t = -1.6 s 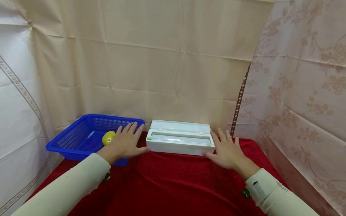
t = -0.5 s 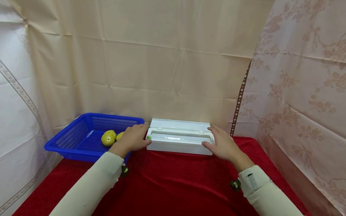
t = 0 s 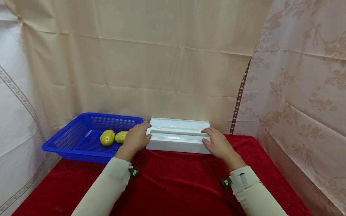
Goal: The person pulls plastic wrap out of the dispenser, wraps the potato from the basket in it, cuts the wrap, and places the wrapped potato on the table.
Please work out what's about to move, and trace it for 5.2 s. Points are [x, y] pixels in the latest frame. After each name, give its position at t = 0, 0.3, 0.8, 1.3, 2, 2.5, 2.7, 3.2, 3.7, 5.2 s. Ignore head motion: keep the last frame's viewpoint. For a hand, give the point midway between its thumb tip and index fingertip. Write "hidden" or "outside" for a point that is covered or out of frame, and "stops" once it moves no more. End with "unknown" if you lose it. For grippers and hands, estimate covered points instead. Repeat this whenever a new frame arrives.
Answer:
left hand: [152, 131] [154, 131] [158, 134] [158, 137] [158, 138] [158, 134] [157, 134] [157, 135] [157, 134] [154, 128]
right hand: [203, 136] [203, 135] [203, 137] [203, 140] [204, 140] [204, 138] [204, 137] [203, 137] [204, 137] [210, 132]

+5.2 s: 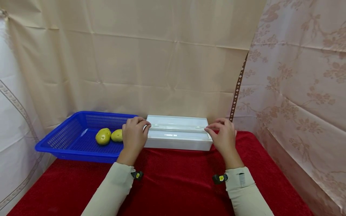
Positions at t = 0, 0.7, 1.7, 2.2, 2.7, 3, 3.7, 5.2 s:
clear plastic wrap: [177, 131] [178, 129] [178, 128] [178, 127] [179, 126] [179, 126] [181, 126] [184, 145]
left hand: [150, 125] [149, 122] [148, 118] [147, 117] [146, 116] [146, 116] [145, 117] [144, 151]
right hand: [207, 129] [210, 126] [214, 123] [217, 122] [220, 120] [222, 120] [227, 121] [240, 159]

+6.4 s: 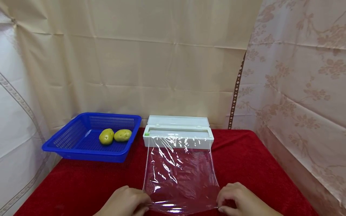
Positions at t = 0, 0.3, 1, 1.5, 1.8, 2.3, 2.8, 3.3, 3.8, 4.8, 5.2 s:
left hand: [148, 208] [150, 205] [150, 204] [150, 197] [148, 187] [144, 152] [134, 122] [130, 111] [127, 114] [126, 132] [125, 135]
right hand: [219, 209] [216, 209] [214, 206] [212, 184] [206, 177] stops

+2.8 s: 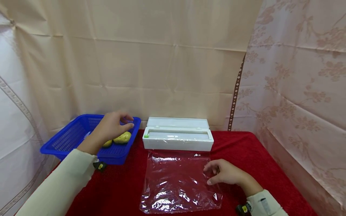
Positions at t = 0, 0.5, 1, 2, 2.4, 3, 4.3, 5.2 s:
oval yellow potato: [122, 137] [122, 137] [122, 137] [122, 137] [123, 137] [125, 133] [131, 119] [146, 137]
left hand: [134, 123] [130, 113] [127, 116] [126, 134] [124, 137] [125, 134] [132, 120] [146, 137]

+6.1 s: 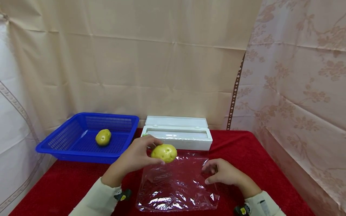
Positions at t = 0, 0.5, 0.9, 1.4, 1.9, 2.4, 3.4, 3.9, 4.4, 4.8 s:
clear plastic wrap: [177, 178] [177, 178] [177, 178] [177, 178] [177, 178] [177, 178] [178, 174] [178, 172] [178, 168] [179, 168]
oval yellow potato: [164, 154] [176, 169] [179, 178] [180, 181] stops
left hand: [164, 154] [177, 169] [180, 179] [180, 183] [179, 183] [173, 181] [150, 211] [148, 205] [150, 193] [152, 185]
right hand: [205, 176] [204, 176] [204, 176] [204, 176] [204, 176] [203, 182] [209, 208] [209, 206] [209, 197] [209, 188]

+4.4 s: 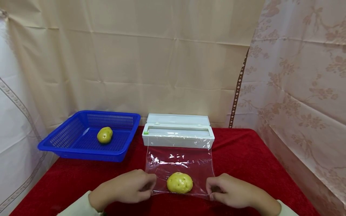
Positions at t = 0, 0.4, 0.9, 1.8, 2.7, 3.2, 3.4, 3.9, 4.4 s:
clear plastic wrap: [180, 168] [180, 168] [180, 166] [180, 164] [179, 165] [179, 162] [179, 162] [179, 159] [179, 156]
oval yellow potato: [180, 183] [180, 183] [180, 183] [180, 183] [180, 183] [179, 181] [179, 181] [179, 178] [179, 173]
left hand: [151, 192] [153, 184] [154, 180] [157, 183] [155, 181] [174, 185] [174, 185] [174, 176] [175, 167]
right hand: [211, 197] [210, 188] [205, 183] [203, 183] [205, 181] [188, 188] [187, 187] [186, 176] [186, 175]

